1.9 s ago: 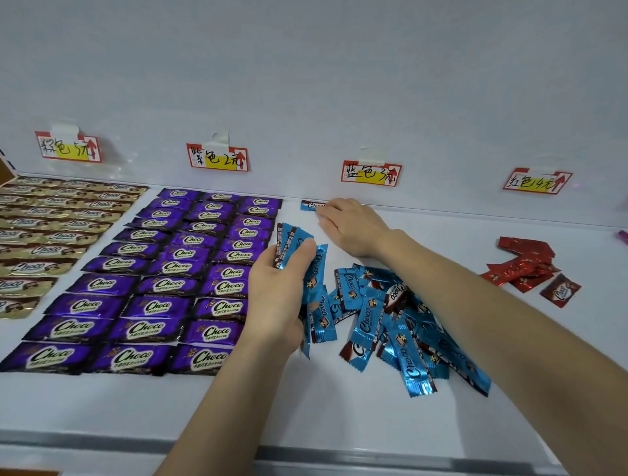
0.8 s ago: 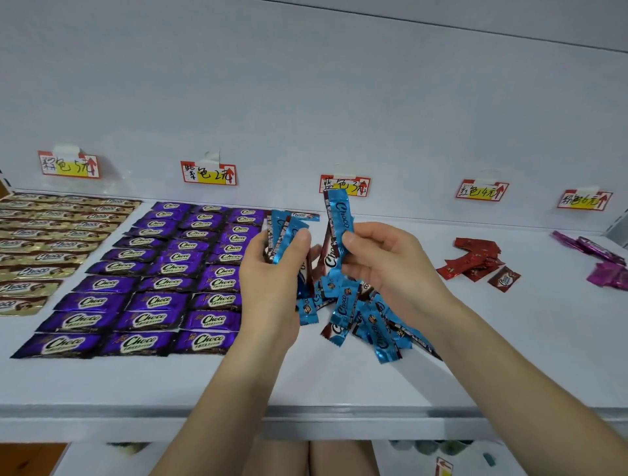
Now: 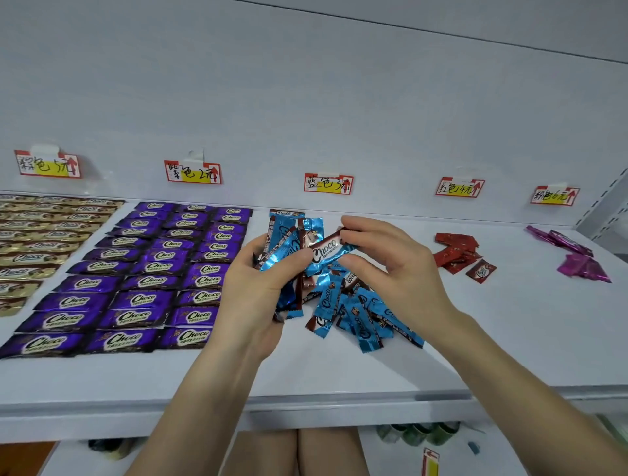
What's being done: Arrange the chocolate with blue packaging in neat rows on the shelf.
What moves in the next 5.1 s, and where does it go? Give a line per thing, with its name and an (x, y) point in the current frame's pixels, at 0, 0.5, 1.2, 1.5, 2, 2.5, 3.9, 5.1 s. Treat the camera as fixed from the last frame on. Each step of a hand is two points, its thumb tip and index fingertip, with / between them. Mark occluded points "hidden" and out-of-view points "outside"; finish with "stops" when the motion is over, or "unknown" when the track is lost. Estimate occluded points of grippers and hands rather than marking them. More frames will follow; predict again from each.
blue Choco packet: (329, 250) (328, 247) (328, 216) (326, 216) (317, 215) stops
blue Choco packet: hidden hidden (303, 241) (300, 238) (300, 238) (318, 223) (354, 219) hidden
bunch of blue Choco packets: (285, 253) (280, 246) (283, 242) (281, 238) (281, 240) (291, 230) (301, 255) (302, 251)
left hand: (310, 245)/(293, 230) (301, 233)/(278, 223) (299, 229)/(286, 226) (297, 225)/(282, 223) (295, 226)/(281, 223) (309, 221)/(298, 213) (302, 226)/(308, 233) (308, 221)/(312, 225)
right hand: (339, 253)/(334, 224) (341, 255)/(334, 244) (330, 217)/(328, 215) (320, 217)/(322, 230) (316, 218)/(313, 214) (327, 213)/(328, 208) (355, 217)/(352, 214) (343, 212)/(343, 208)

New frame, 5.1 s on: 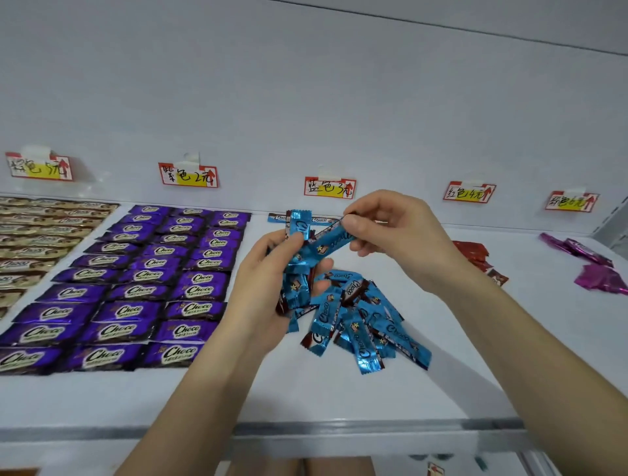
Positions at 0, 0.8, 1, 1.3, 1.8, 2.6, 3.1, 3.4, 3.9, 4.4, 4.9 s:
blue Choco packet: (327, 241) (340, 242) (328, 264) (298, 255) (298, 222) (281, 225) stops
bunch of blue Choco packets: (296, 263) (274, 274) (280, 276) (276, 272) (266, 269) (260, 271) (260, 272) (266, 271) (274, 288) (269, 277) (279, 288)
left hand: (303, 231)/(307, 236) (289, 253)/(277, 245) (298, 252)/(292, 245) (291, 248)/(284, 242) (263, 242)/(265, 244) (256, 249)/(261, 251) (256, 249)/(261, 251) (264, 248)/(268, 248) (292, 248)/(290, 243) (286, 247)/(273, 231) (305, 259)/(297, 248)
right hand: (341, 222)/(341, 218) (352, 233)/(347, 218) (322, 248)/(314, 225) (296, 254)/(307, 245) (301, 227)/(298, 223) (285, 224)/(282, 228) (286, 223)/(281, 224) (284, 208)/(281, 207) (302, 231)/(301, 221) (308, 254)/(311, 234) (295, 237)/(292, 231)

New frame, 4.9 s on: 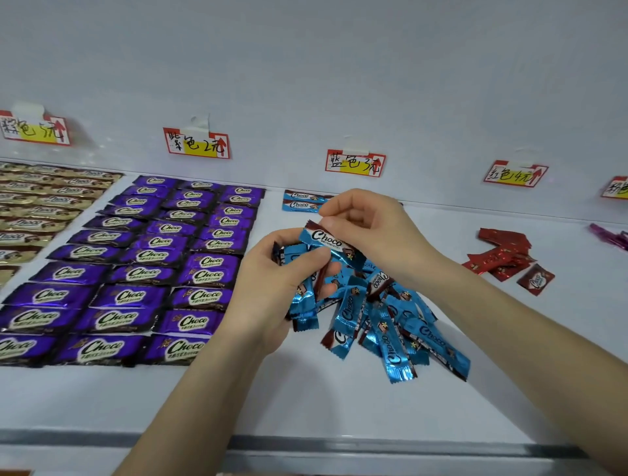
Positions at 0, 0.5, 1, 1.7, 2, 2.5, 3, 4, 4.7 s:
blue Choco packet: (332, 243) (320, 243) (353, 218) (341, 209) stops
blue Choco packet: hidden hidden (310, 273) (311, 272) (310, 272) (313, 250) (389, 239) (388, 209) (385, 211)
bunch of blue Choco packets: (299, 280) (299, 285) (297, 283) (299, 285) (298, 284) (295, 264) (335, 257) (324, 262) (326, 263)
left hand: (331, 247)/(321, 234) (320, 247)/(310, 239) (311, 252)/(312, 241) (313, 249)/(315, 241) (311, 252)/(314, 242) (310, 234)/(312, 220) (352, 212)/(361, 210) (331, 226)/(333, 226) (333, 227)/(337, 226)
right hand: (318, 221)/(316, 213) (325, 252)/(316, 242) (362, 215)/(355, 218) (349, 204)/(347, 210) (348, 202)/(346, 207) (331, 211)/(329, 221) (378, 214)/(370, 212) (389, 212)/(384, 202) (385, 213)/(380, 206)

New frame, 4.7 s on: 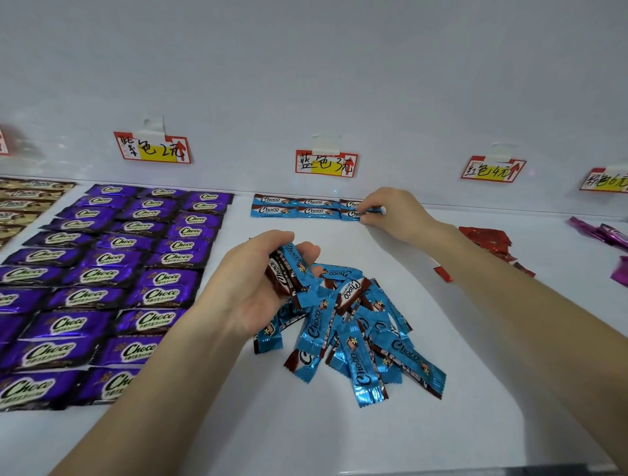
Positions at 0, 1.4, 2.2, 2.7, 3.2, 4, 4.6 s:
blue Choco packet: hidden (297, 228) (285, 213) (273, 226) (272, 222) (275, 224) (277, 225)
blue Choco packet: hidden hidden hidden hidden hidden (320, 231) (344, 218)
bunch of blue Choco packets: (291, 275) (253, 243) (233, 258) (235, 260) (236, 259) (276, 232) hidden
left hand: (297, 235)/(303, 233) (279, 217)/(276, 211) (231, 225)/(241, 227) (230, 225)/(239, 224) (232, 224)/(243, 223) (309, 213)/(316, 220) (260, 211)/(274, 225)
right hand: (360, 215)/(355, 207) (321, 230)/(311, 215) (289, 216)/(287, 212) (276, 224)/(279, 234) (275, 219)/(275, 224) (309, 197)/(299, 205) (338, 222)/(332, 211)

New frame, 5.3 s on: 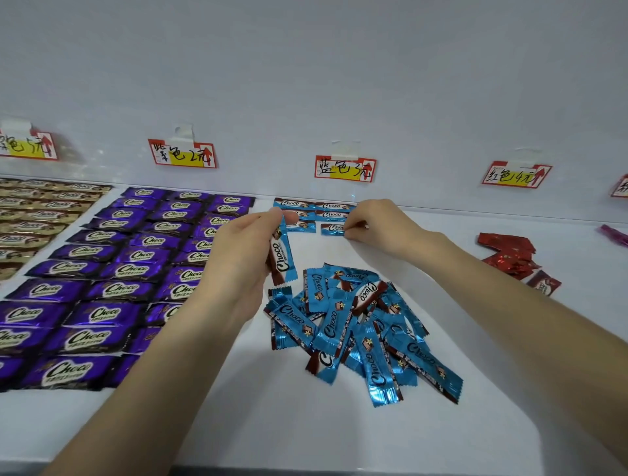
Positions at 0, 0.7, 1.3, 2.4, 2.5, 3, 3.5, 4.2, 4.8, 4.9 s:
blue Choco packet: (281, 253) (302, 240) (343, 219) (363, 254) (363, 254) (385, 231) stops
handful of blue Choco packets: hidden hidden hidden (324, 323) (324, 323) (324, 323) (324, 323) (320, 324) (336, 332) (337, 332)
left hand: (279, 206)/(300, 212) (287, 211)/(297, 213) (319, 219)/(326, 223) (343, 238)/(346, 239) (343, 241)/(346, 241) (368, 289)/(319, 273) (366, 289)/(328, 256) (351, 285)/(321, 261) (374, 335)/(323, 291) (376, 334)/(332, 297)
right hand: (344, 227)/(342, 228) (335, 217)/(332, 216) (366, 224)/(367, 212) (367, 270)/(363, 248) (370, 271)/(361, 251) (394, 228)/(385, 227) (385, 230)/(382, 232) (384, 227)/(381, 225) (379, 367)/(406, 334) (382, 364)/(405, 336)

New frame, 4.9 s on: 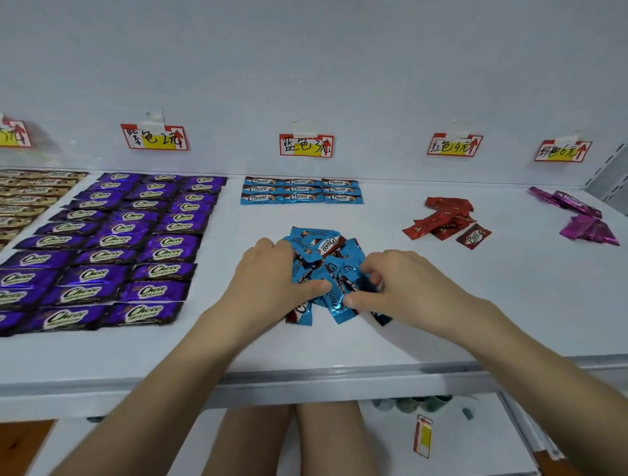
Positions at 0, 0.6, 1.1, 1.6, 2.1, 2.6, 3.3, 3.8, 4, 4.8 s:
blue Choco packet: hidden hidden (357, 240) (314, 219) (297, 211) (268, 218) (259, 212) (255, 207) (256, 207) (238, 198)
handful of blue Choco packets: (303, 280) (315, 279) (284, 262) (270, 230) (259, 236) (233, 247) (231, 256) (232, 257) (231, 257) (234, 241)
left hand: (334, 275)/(298, 252) (338, 282)/(309, 264) (314, 251)/(311, 248) (285, 204)/(287, 200) (282, 205)/(278, 200) (248, 210)/(242, 216) (248, 222)/(243, 229) (248, 221)/(242, 228) (248, 221)/(242, 228) (247, 202)/(249, 199)
right hand: (338, 294)/(359, 276) (342, 290)/(358, 277) (343, 218)/(339, 227) (311, 195)/(296, 202) (292, 201)/(290, 196) (282, 229)/(273, 217) (261, 213)/(259, 218) (271, 205)/(275, 217) (266, 206)/(270, 220) (286, 161)/(291, 155)

